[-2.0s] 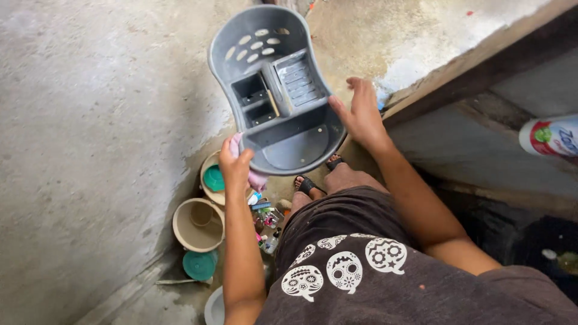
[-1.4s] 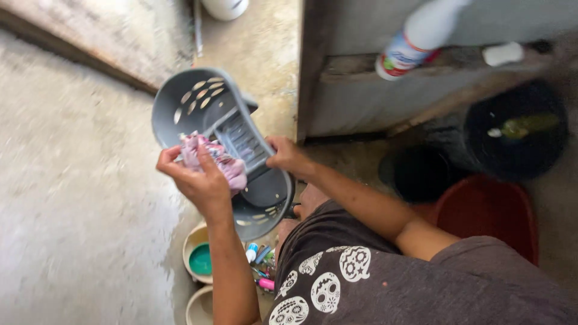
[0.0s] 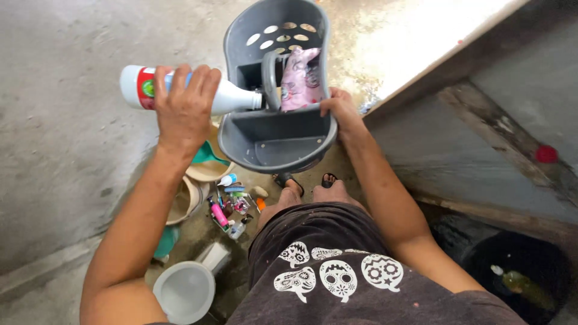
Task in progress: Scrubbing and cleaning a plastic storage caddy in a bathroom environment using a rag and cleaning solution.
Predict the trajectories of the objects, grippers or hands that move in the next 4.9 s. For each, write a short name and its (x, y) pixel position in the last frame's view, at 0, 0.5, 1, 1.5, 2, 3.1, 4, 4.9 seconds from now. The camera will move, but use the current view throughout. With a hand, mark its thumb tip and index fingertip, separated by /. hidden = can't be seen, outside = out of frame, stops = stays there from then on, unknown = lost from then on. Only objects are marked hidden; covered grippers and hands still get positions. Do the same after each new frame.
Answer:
gray plastic caddy: (277, 88) (259, 79) (267, 61) (272, 51) (283, 52) (283, 78) (304, 85) (285, 64)
pink patterned rag: (301, 79) (301, 79) (301, 79) (301, 79) (301, 79) (301, 79) (301, 79) (241, 45)
white Zonrox bleach bottle: (188, 90) (163, 36) (174, 60) (182, 57) (131, 28) (260, 11) (535, 104) (533, 111)
left hand: (204, 92)/(215, 73) (174, 33)/(177, 21) (197, 55)/(197, 51) (204, 53)/(203, 47) (166, 25)/(165, 17) (269, 37)/outside (507, 133)/(518, 74) (240, 57)/(229, 14)
right hand: (322, 114)/(317, 101) (307, 105)/(303, 95) (318, 91)/(309, 76) (325, 83)/(314, 66) (331, 93)/(323, 72) (321, 114)/(317, 100) (334, 121)/(335, 113) (327, 106)/(325, 96)

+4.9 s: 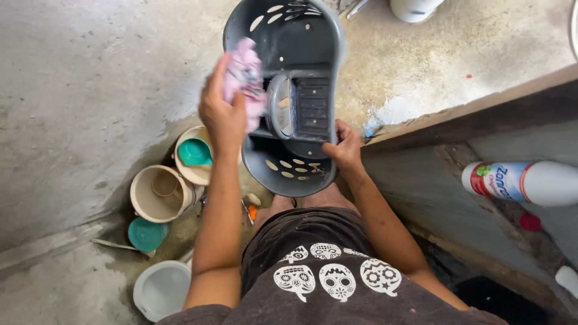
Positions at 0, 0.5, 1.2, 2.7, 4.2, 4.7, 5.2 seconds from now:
gray plastic caddy: (287, 101) (283, 92) (278, 90) (295, 78) (304, 62) (294, 70) (286, 60)
pink patterned rag: (246, 83) (268, 77) (270, 70) (209, 109) (252, 144) (231, 122) (311, 147)
left hand: (243, 97)/(237, 60) (265, 98)/(265, 70) (255, 71)/(267, 53) (226, 108)/(234, 101) (268, 152)/(274, 145) (269, 125)/(272, 119) (319, 116)/(327, 113)
right hand: (324, 146)/(323, 136) (318, 142)/(316, 132) (309, 149)/(310, 140) (340, 116)/(337, 100) (346, 96)/(347, 81) (338, 100)/(337, 83) (322, 104)/(331, 100)

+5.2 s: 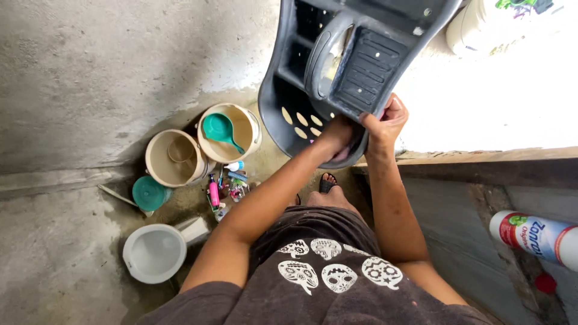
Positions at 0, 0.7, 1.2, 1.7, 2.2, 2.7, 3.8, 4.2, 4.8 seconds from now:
gray plastic caddy: (343, 61) (329, 92) (308, 72) (302, 84) (305, 103) (324, 78) (340, 62) (343, 68) (364, 67)
pink patterned rag: (340, 152) (277, 29) (315, 113) (338, 102) (342, 72) (328, 129) (221, 91) (236, 105) (249, 90)
left hand: (355, 124)/(363, 124) (259, 50)/(270, 21) (301, 116)/(303, 103) (325, 109)/(324, 80) (334, 82)/(333, 59) (326, 128)/(321, 98) (214, 82)/(227, 72) (215, 83)/(236, 76) (249, 83)/(238, 73)
right hand: (366, 113)/(377, 111) (366, 136)/(366, 120) (388, 96)/(380, 83) (334, 124)/(334, 99) (345, 146)/(338, 124) (408, 130)/(406, 90) (430, 108)/(424, 91) (458, 78)/(448, 64) (430, 37)/(429, 28)

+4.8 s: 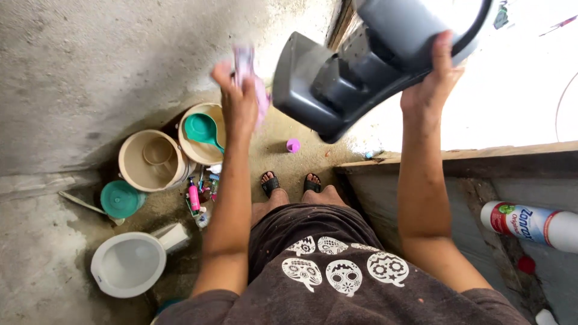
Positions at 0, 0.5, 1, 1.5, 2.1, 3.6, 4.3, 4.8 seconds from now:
gray plastic caddy: (370, 63) (378, 58) (368, 78) (358, 85) (353, 89) (336, 92) (350, 87) (349, 83)
pink patterned rag: (249, 83) (310, 37) (299, 87) (308, 123) (325, 153) (281, 106) (290, 83) (321, 112)
left hand: (251, 75)/(238, 65) (306, 45)/(302, 36) (292, 100)/(302, 85) (315, 173)/(317, 123) (318, 141)/(320, 143) (271, 93)/(281, 94) (285, 88)/(286, 79) (318, 102)/(322, 96)
right hand: (437, 37)/(433, 29) (481, 26)/(461, 25) (467, 28)/(456, 21) (438, 25)/(432, 21) (421, 36)/(420, 33) (425, 56)/(408, 48) (422, 62)/(415, 59) (417, 60)/(412, 56)

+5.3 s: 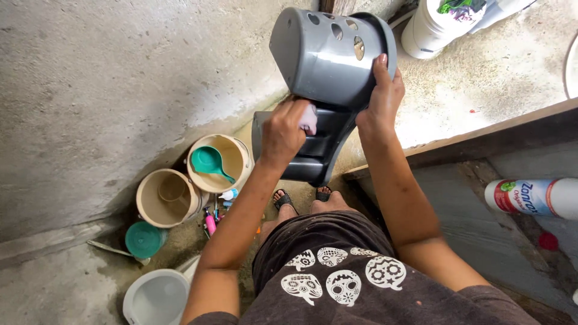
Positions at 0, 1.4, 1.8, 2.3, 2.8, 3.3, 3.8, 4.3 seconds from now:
gray plastic caddy: (327, 95) (322, 87) (341, 83) (319, 90) (324, 73) (348, 45) (359, 55) (340, 71)
pink patterned rag: (307, 118) (322, 111) (268, 85) (298, 127) (310, 153) (249, 136) (284, 161) (333, 104)
left hand: (307, 118)/(307, 105) (334, 140)/(336, 140) (267, 100)/(273, 85) (300, 133)/(305, 126) (315, 164)/(317, 161) (232, 145)/(220, 132) (275, 163)/(267, 162) (314, 123)/(321, 82)
right hand: (382, 55)/(376, 54) (386, 54)/(379, 54) (403, 53)/(395, 48) (385, 65)/(377, 63) (410, 59)/(396, 51) (418, 84)/(396, 63) (404, 87)/(392, 75) (404, 84)/(388, 73)

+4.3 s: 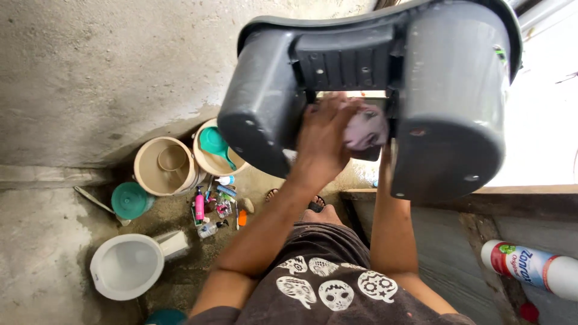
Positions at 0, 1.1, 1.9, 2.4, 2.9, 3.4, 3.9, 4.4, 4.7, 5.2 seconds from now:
gray plastic caddy: (370, 95) (392, 120) (311, 134) (298, 116) (288, 115) (282, 120) (304, 106) (319, 93) (334, 91) (296, 97)
pink patterned rag: (363, 126) (312, 127) (341, 101) (251, 74) (305, 116) (316, 128) (300, 82) (313, 158) (291, 149) (321, 125)
left hand: (339, 138)/(359, 102) (334, 130)/(330, 114) (351, 104)/(333, 80) (250, 68)/(243, 55) (304, 111)/(308, 106) (341, 160)/(340, 158) (303, 88)/(307, 84) (322, 182)/(321, 177) (287, 152)/(277, 141) (314, 146)/(322, 119)
right hand: (428, 125)/(416, 109) (431, 129)/(414, 112) (397, 116)/(405, 92) (371, 111)/(379, 124) (353, 119)/(361, 133) (357, 128)/(362, 141) (367, 128)/(376, 143) (377, 126)/(392, 144) (404, 129)/(408, 146) (409, 147)/(400, 155)

